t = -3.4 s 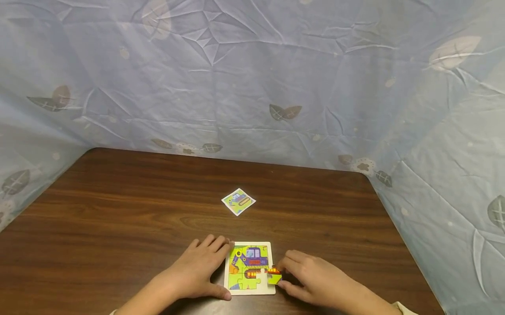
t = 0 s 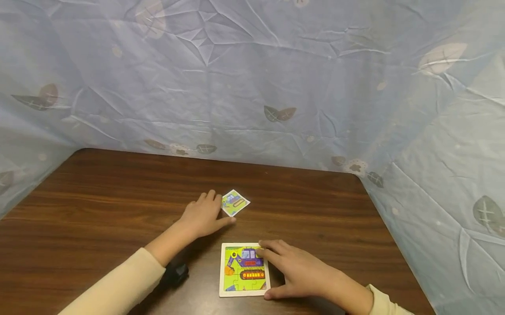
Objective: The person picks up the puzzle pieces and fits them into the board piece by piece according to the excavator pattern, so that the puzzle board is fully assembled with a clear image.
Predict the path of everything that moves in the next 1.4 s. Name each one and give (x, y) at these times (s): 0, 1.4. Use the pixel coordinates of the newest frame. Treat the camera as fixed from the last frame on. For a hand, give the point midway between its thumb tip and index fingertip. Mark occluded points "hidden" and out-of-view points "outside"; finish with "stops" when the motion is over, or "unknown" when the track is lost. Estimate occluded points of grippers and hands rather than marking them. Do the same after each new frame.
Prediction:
green and red puzzle piece: (259, 283) (256, 261)
excavator puzzle board: (245, 269) (245, 250)
small excavator picture card: (234, 203) (244, 204)
left hand: (227, 211) (231, 247)
right hand: (257, 271) (256, 253)

